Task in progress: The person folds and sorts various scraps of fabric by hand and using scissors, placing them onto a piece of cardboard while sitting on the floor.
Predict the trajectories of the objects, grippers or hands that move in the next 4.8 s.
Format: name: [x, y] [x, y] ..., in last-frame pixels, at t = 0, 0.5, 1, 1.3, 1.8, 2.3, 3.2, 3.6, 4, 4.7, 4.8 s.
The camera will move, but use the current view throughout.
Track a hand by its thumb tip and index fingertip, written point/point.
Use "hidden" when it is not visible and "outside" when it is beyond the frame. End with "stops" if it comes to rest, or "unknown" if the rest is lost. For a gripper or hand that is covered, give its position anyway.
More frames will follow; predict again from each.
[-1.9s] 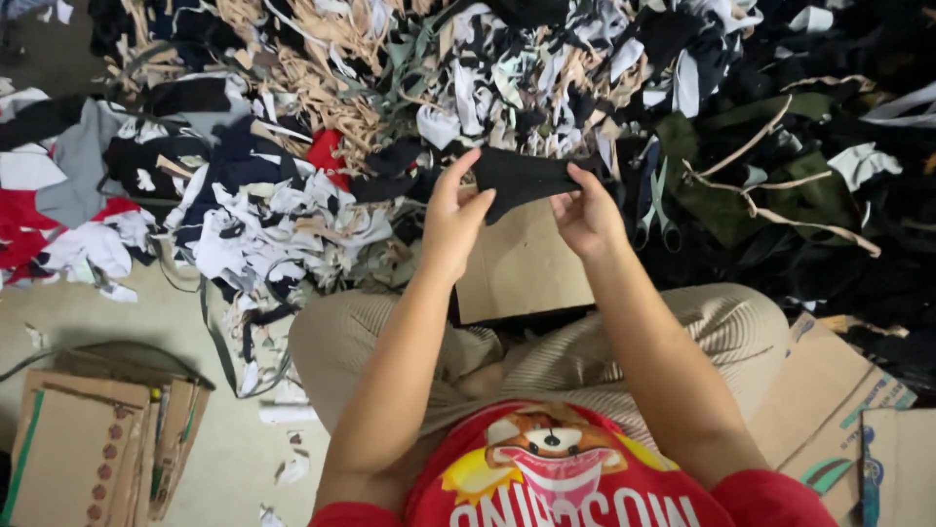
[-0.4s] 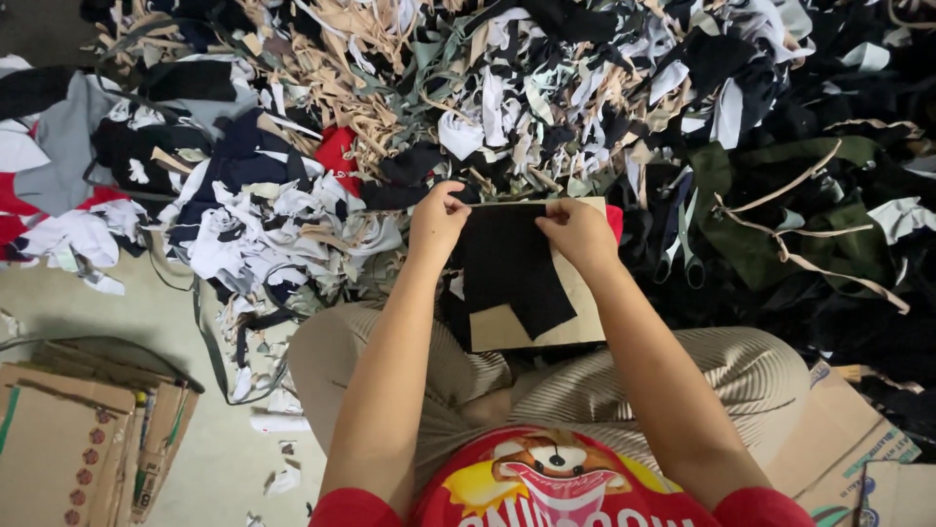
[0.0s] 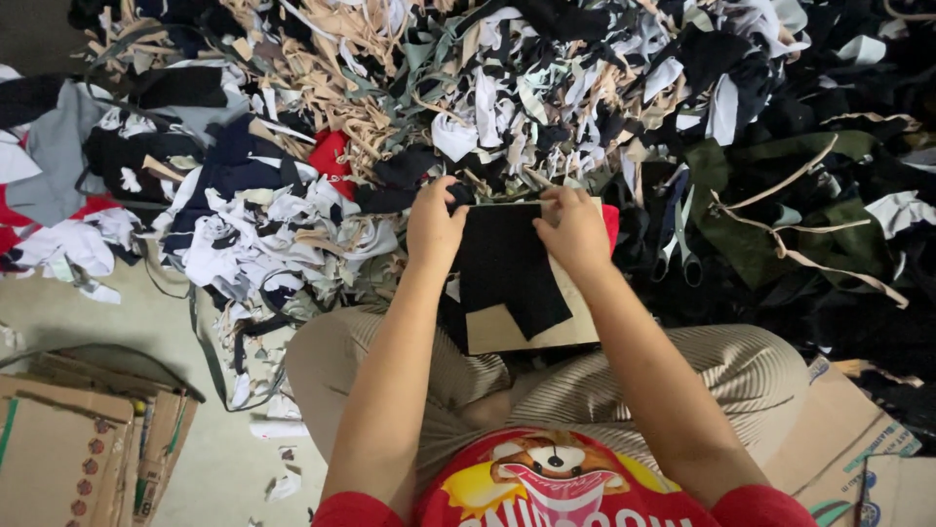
black fabric piece: [509, 269] [511, 246] [553, 302] stops
scissors: [679, 237] [679, 237] [679, 237] [679, 237] [679, 237] [694, 240] [733, 249] [743, 206] [755, 211] [816, 220] [811, 220]
olive green fabric piece: [717, 184] [717, 184] [703, 190] [747, 164] [815, 208] [643, 229] [714, 130] [715, 149] [756, 160] [768, 185] [772, 186]
left hand: [462, 208]/[452, 182] [527, 270]/[518, 232] [560, 268]/[543, 222] [596, 275]/[592, 241] [744, 261]/[699, 148] [718, 162]/[689, 167] [700, 115]/[682, 106] [702, 138]/[702, 118] [770, 159]/[789, 92] [782, 212]/[787, 187] [786, 218]/[794, 198]
right hand: [535, 227]/[543, 199] [514, 269]/[524, 227] [695, 253]/[727, 225] [830, 188]/[833, 195] [814, 184]/[832, 158] [684, 256]/[661, 230] [731, 268]/[693, 251] [772, 228]/[694, 213] [793, 253]/[700, 221] [850, 280]/[741, 228] [853, 277]/[742, 234]

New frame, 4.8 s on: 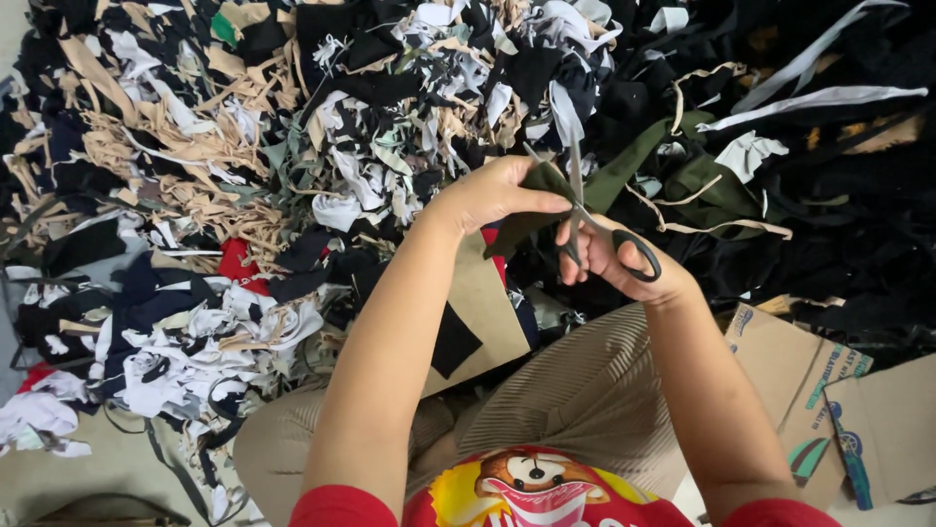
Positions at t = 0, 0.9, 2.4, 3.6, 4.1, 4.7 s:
olive green fabric piece: [544, 190] [543, 186] [545, 222] [523, 166] [460, 248] [394, 339]
left hand: [570, 213]/[572, 193] [568, 215]/[567, 197] [564, 217]/[567, 217] [541, 152]/[530, 133] [479, 280]/[467, 236] [448, 360]/[421, 314]
right hand: [631, 251]/[557, 233] [631, 251]/[562, 238] [649, 230]/[562, 217] [609, 248]/[623, 241] [529, 200]/[524, 198] [430, 293]/[422, 268]

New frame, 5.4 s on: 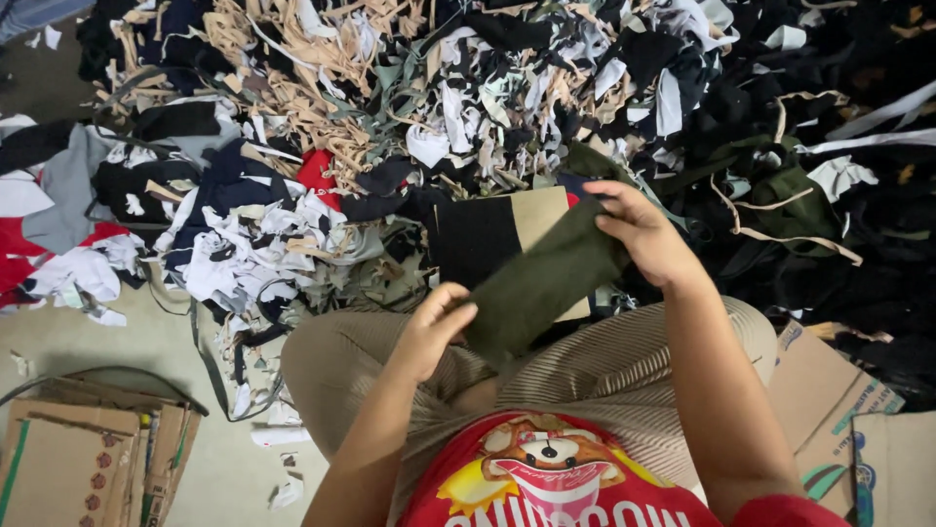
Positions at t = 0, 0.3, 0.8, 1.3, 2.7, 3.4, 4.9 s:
olive green fabric piece: [544, 284] [505, 271] [508, 207] [502, 201] [525, 216] stops
long olive green fabric scrap: [790, 205] [790, 205] [790, 205] [790, 205] [790, 205] [844, 190] [835, 207]
left hand: [475, 308]/[468, 292] [427, 263]/[427, 258] [437, 194]/[439, 196] [435, 208]/[431, 208] [572, 228]/[556, 185] [691, 208]/[692, 205] [786, 106]/[751, 118]
right hand: [602, 221]/[593, 187] [575, 232]/[566, 209] [569, 191]/[563, 178] [567, 194]/[565, 182] [725, 237]/[728, 245] [890, 151]/[876, 147] [860, 197]/[815, 165]

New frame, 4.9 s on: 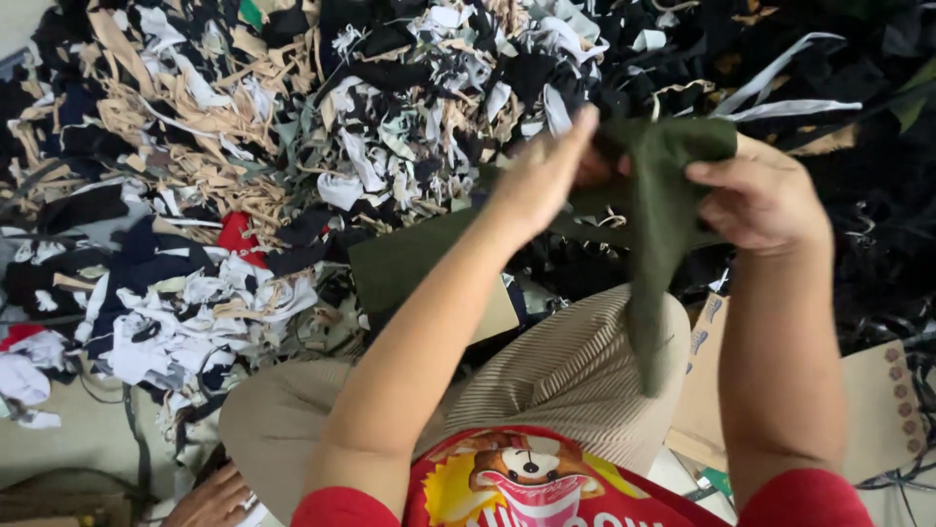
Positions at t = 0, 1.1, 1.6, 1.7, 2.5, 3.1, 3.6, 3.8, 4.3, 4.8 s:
scissors: hidden [579, 216] [606, 148] [612, 132] [632, 155] [619, 119] [606, 129] [716, 109] [716, 181] [639, 242]
long olive green fabric scrap: [661, 190] [519, 125] [512, 147] [521, 161] [546, 182] [551, 198] [566, 197] [564, 168] [567, 271] [476, 292]
left hand: [590, 110]/[595, 118] [493, 80]/[514, 82] [502, 116]/[506, 108] [510, 128]/[525, 117] [532, 164]/[525, 139] [546, 166]/[550, 141] [575, 167]/[580, 117] [552, 151]/[576, 84] [485, 355]/[463, 324] [377, 315]/[366, 303]
right hand: [695, 174]/[657, 151] [604, 222]/[589, 217] [592, 186]/[591, 163] [628, 154]/[628, 145] [663, 181]/[670, 161] [646, 127]/[662, 112] [610, 161]/[612, 134] [711, 116]/[690, 112] [686, 174]/[664, 169] [589, 242]/[616, 242]

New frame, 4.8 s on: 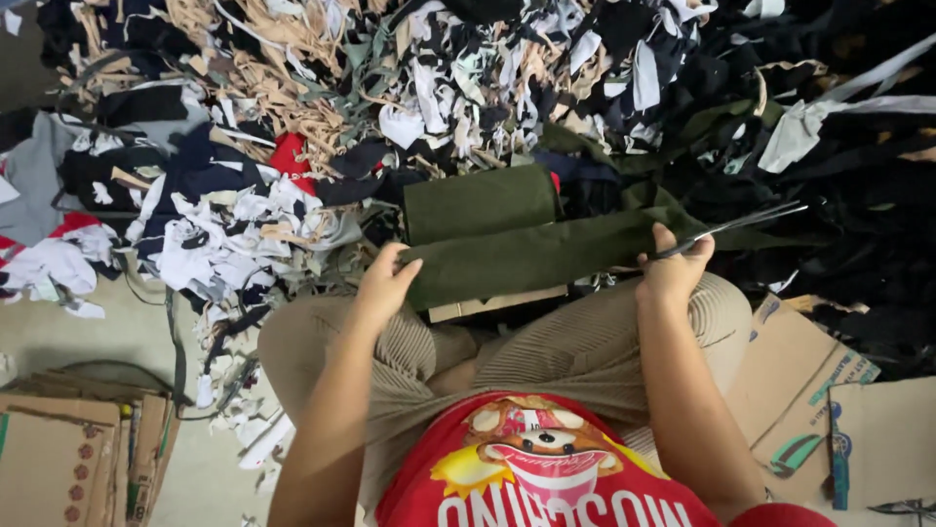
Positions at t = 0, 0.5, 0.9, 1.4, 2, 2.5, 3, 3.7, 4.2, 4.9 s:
scissors: [717, 231] [726, 231] [817, 227] [714, 301] [693, 282] [693, 265] [695, 271] [689, 271] stops
long olive green fabric scrap: [534, 256] [544, 260] [628, 241] [651, 197] [658, 190] [641, 203] [666, 185] [654, 202] [695, 186] [667, 198]
left hand: [428, 263]/[416, 251] [426, 251]/[409, 237] [597, 250]/[593, 225] [638, 208]/[648, 156] [657, 234]/[645, 154] [625, 169]/[598, 200] [679, 215]/[728, 196] [695, 236]/[682, 255] [706, 225]/[683, 270] [681, 245]/[684, 264]
right hand: [657, 224]/[687, 229] [661, 223]/[693, 227] [743, 215]/[765, 223] [741, 351]/[684, 313] [697, 334]/[673, 301] [691, 313]/[671, 292] [669, 299]/[665, 287] [707, 305]/[651, 285] [674, 301]/[652, 265] [723, 317]/[649, 269]

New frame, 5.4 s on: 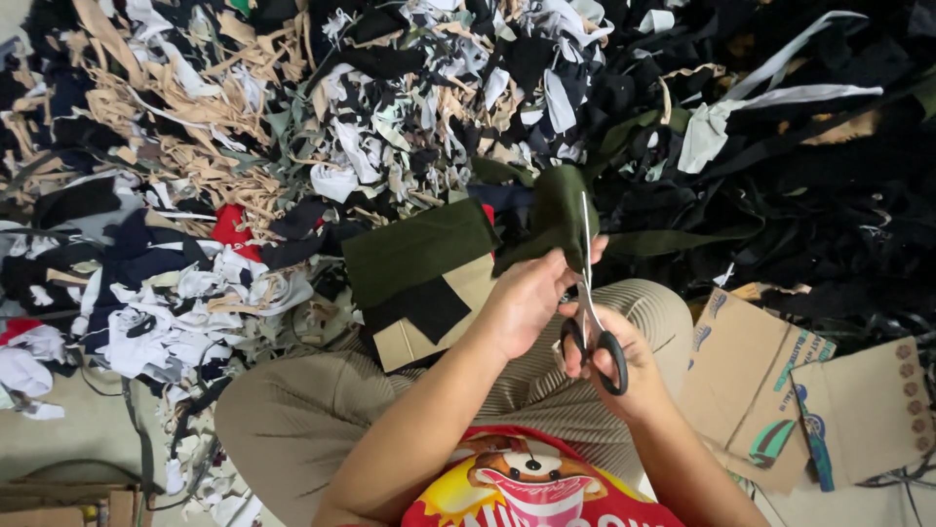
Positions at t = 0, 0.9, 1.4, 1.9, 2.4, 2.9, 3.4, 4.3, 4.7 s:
scissors: [586, 300] [599, 294] [603, 286] [595, 286] [597, 276] [641, 313] [612, 315] [622, 177] hidden
long olive green fabric scrap: [559, 217] [553, 247] [543, 257] [531, 273] [526, 293] [615, 279] [567, 332] [564, 232] [597, 161]
left hand: [566, 249]/[584, 250] [581, 296]/[574, 312] [584, 301]/[553, 335] [584, 308]/[551, 330] [591, 336]/[554, 343] [617, 281]/[639, 213] [605, 308]/[599, 310] [563, 206]/[562, 197] [612, 167]/[585, 138]
right hand: [594, 355]/[561, 304] [643, 350]/[596, 301] [627, 347]/[629, 316] [646, 338]/[601, 296] [629, 322]/[591, 285] [675, 393]/[620, 333] [660, 386]/[596, 322] [637, 213]/[647, 186] [599, 193]/[614, 116]

